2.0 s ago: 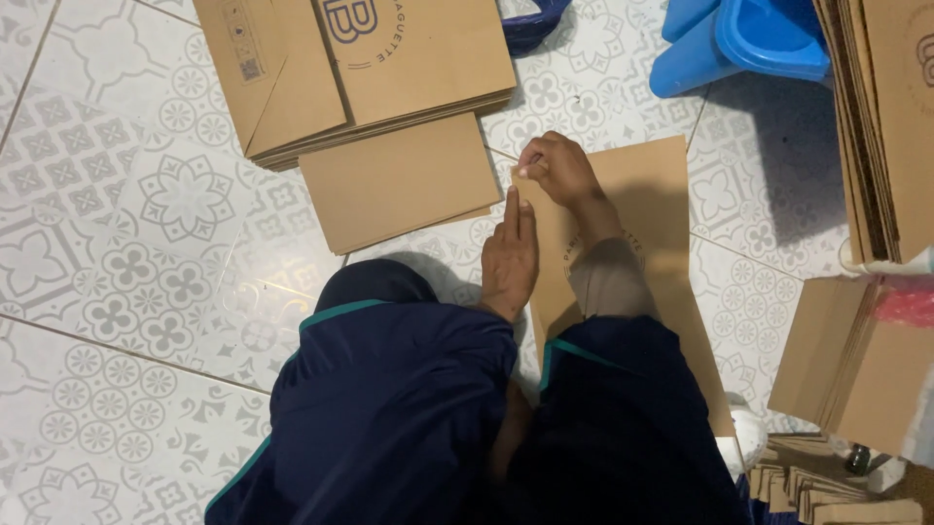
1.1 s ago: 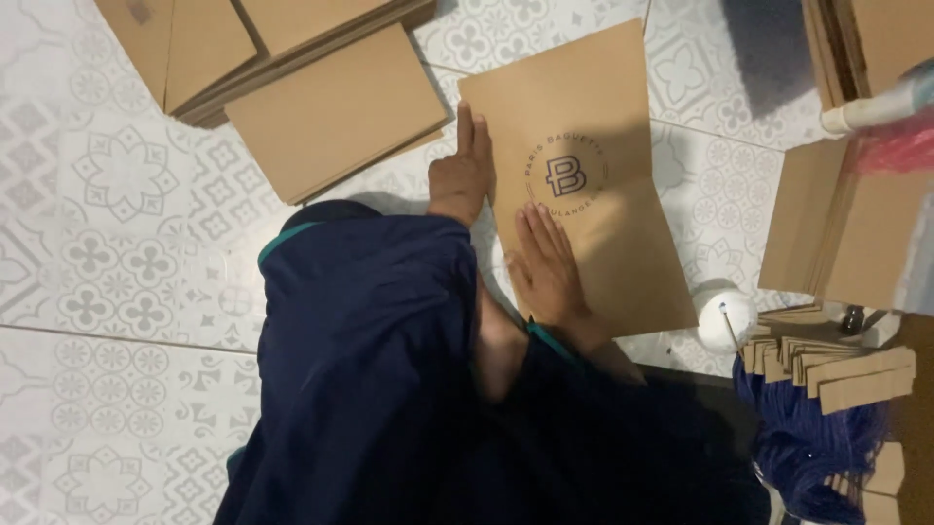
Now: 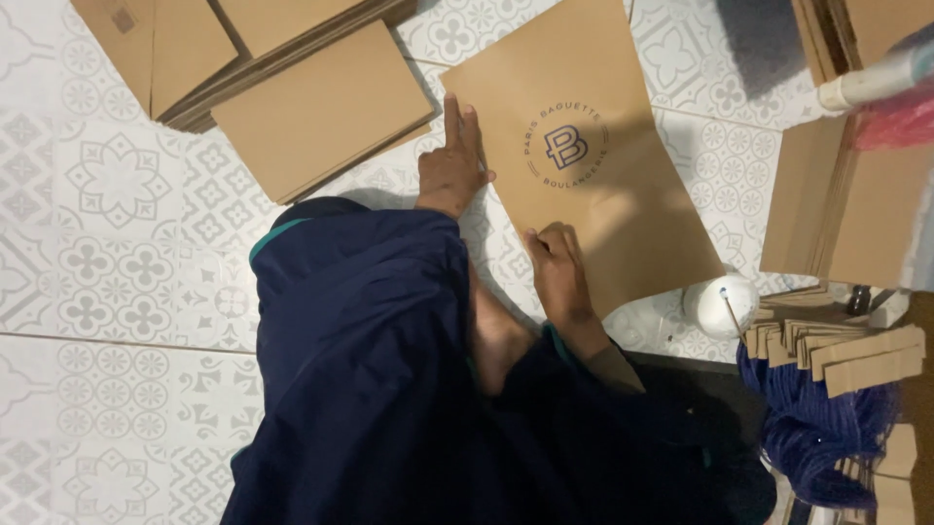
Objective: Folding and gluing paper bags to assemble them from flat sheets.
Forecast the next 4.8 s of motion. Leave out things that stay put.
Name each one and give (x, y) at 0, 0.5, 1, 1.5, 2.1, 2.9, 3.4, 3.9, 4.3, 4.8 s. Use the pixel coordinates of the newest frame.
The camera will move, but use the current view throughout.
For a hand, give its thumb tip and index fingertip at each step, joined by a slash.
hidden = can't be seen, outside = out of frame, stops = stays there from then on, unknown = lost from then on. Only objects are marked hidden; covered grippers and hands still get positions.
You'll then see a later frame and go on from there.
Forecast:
brown paper bag with logo: (579, 160) (581, 159) (576, 161) (575, 164) (571, 164) (566, 166) (571, 160) (570, 181) (567, 187) (580, 189)
left hand: (486, 178)/(465, 110) (486, 177)/(465, 108) (507, 198)/(458, 113) (504, 197)/(457, 111) (500, 199)/(457, 112) (526, 220)/(529, 175) (517, 157)/(476, 107) (528, 197)/(501, 123) (525, 206)/(496, 133) (530, 203)/(502, 126)
right hand: (526, 244)/(526, 239) (523, 251)/(521, 243) (523, 249)/(519, 244) (529, 262)/(527, 239) (518, 222)/(520, 183) (520, 292)/(514, 260) (520, 292)/(510, 260) (523, 289)/(521, 256) (541, 149)/(558, 114) (553, 65)/(579, 34)

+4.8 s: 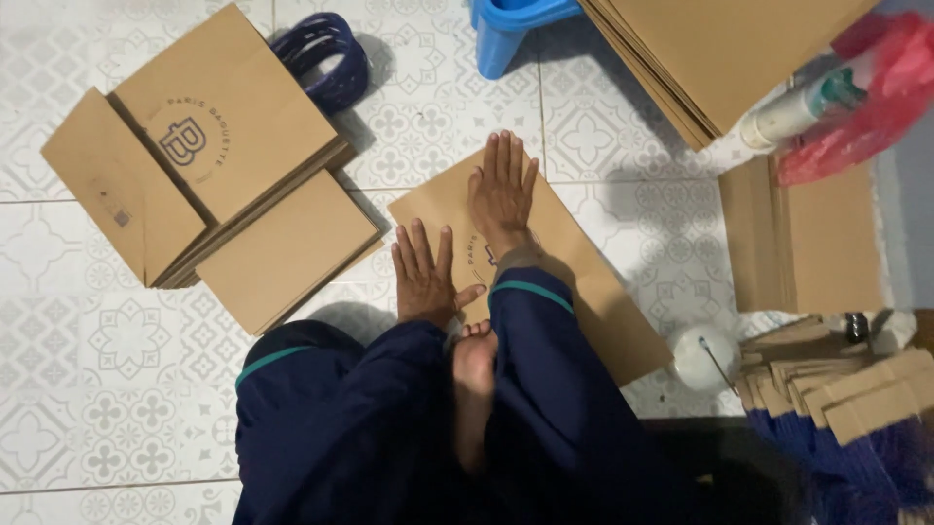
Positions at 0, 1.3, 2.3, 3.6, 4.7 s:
brown paper bag with logo: (533, 270) (517, 270) (611, 353) (698, 486) (750, 444)
left hand: (488, 293)/(446, 231) (487, 293)/(446, 235) (555, 433)/(554, 344) outside/(546, 486) (574, 478)/(588, 442)
right hand: (477, 170)/(494, 139) (546, 263)/(570, 236) (786, 323)/(785, 264) outside/(729, 513) (659, 506)/(657, 478)

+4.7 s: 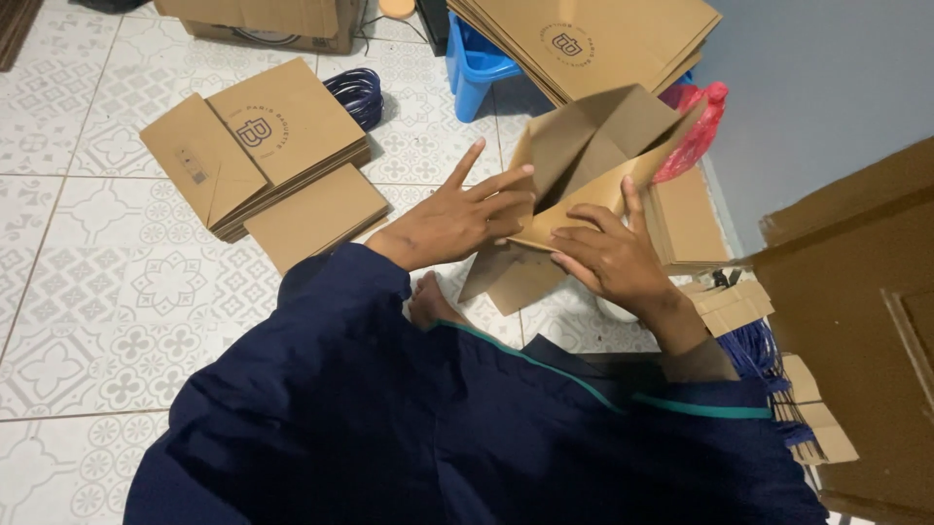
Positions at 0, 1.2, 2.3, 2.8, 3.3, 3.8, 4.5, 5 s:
brown paper bag with logo: (584, 190) (569, 169) (571, 239) (589, 190) (572, 192) (584, 194) (585, 190) (582, 183)
left hand: (508, 237)/(515, 222) (556, 257)/(553, 231) (519, 186)/(532, 183) (553, 238)/(552, 153) (534, 218)/(544, 180) (530, 211)/(557, 173) (526, 246)/(530, 224) (520, 242)/(513, 231)
right hand: (555, 254)/(552, 240) (559, 242)/(568, 236) (559, 160)/(559, 157) (644, 112)/(643, 115) (596, 243)/(569, 198) (620, 238)/(609, 185) (570, 263)/(574, 236) (536, 247)/(546, 246)

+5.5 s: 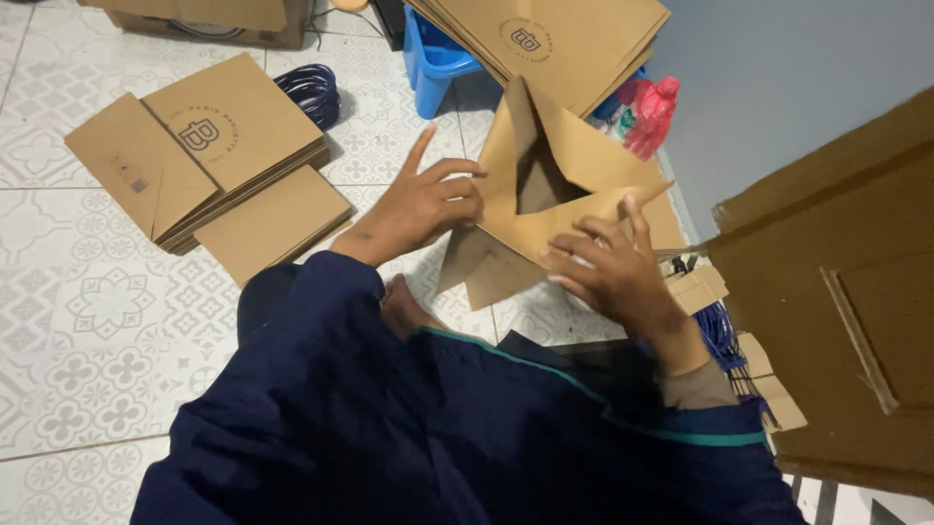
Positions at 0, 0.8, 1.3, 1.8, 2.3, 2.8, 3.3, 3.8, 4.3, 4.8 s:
brown paper bag with logo: (552, 187) (549, 182) (546, 219) (550, 252) (521, 180) (516, 172) (459, 219) (485, 236) (489, 241) (488, 244)
left hand: (475, 218)/(468, 216) (532, 262)/(538, 244) (492, 181)/(496, 177) (500, 182)/(510, 197) (424, 128)/(444, 130) (424, 168)/(434, 175) (422, 308)/(424, 304) (417, 321)/(419, 301) (431, 268)/(445, 237) (419, 257)/(438, 250)
right hand: (552, 266)/(552, 251) (607, 241)/(606, 239) (591, 197)/(598, 157) (548, 146)/(562, 155) (631, 144)/(626, 134) (614, 151)/(617, 155) (492, 283)/(510, 205) (518, 307)/(529, 276) (515, 313)/(529, 281) (523, 306)/(519, 288)

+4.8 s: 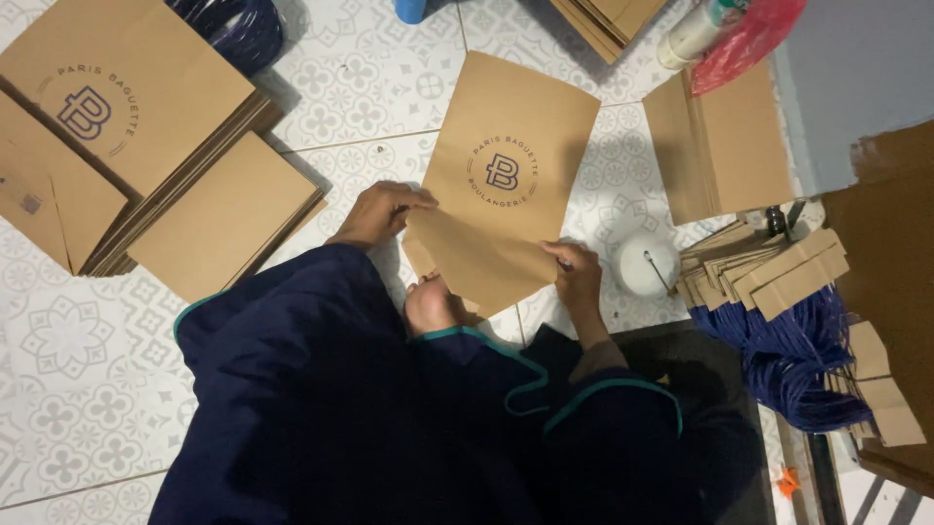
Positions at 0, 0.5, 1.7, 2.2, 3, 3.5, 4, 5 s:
brown paper bag with logo: (499, 187) (502, 178) (513, 182) (511, 176) (503, 195) (458, 218) (446, 217) (473, 212)
rectangular cardboard base insert: (223, 217) (223, 217) (223, 217) (223, 217) (223, 217) (223, 217) (195, 236) (550, 246)
left hand: (411, 214)/(433, 203) (421, 208)/(424, 207) (456, 210)/(454, 169) (462, 207)/(459, 163) (471, 218)/(465, 189) (163, 310)/(128, 298) (166, 296)/(133, 280) (448, 274)/(416, 222)
right hand: (545, 261)/(540, 239) (542, 266)/(528, 242) (526, 245)/(547, 213) (487, 223)/(509, 187) (468, 237)/(493, 200) (358, 245)/(370, 222) (273, 223)/(298, 175) (612, 298)/(619, 304)

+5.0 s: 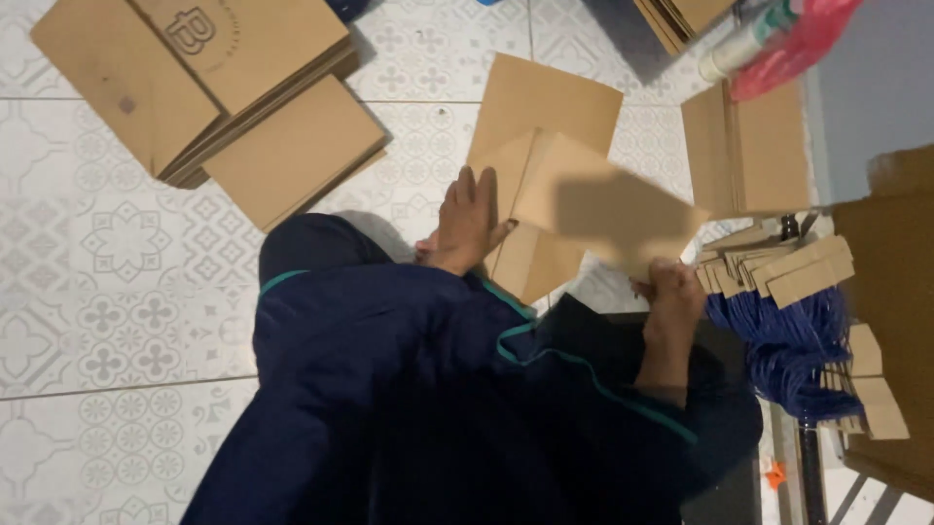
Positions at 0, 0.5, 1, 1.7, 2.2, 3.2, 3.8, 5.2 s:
brown paper bag with logo: (537, 168) (553, 188) (546, 180) stops
rectangular cardboard base insert: (607, 206) (550, 246) (538, 240) (538, 239) (540, 239) (535, 234) (537, 238) (534, 229)
left hand: (506, 222)/(483, 170) (502, 239)/(485, 188) (503, 236)/(492, 185) (505, 235)/(490, 189) (507, 235)/(490, 191) (503, 238)/(494, 194) (504, 237)/(490, 191) (513, 228)/(505, 206)
right hand: (657, 262)/(662, 268) (596, 270)/(598, 272) (574, 264)/(575, 267) (574, 262)/(575, 263) (576, 264)/(576, 265) (574, 262)/(574, 264) (574, 262)/(575, 265) (602, 240)/(580, 245)

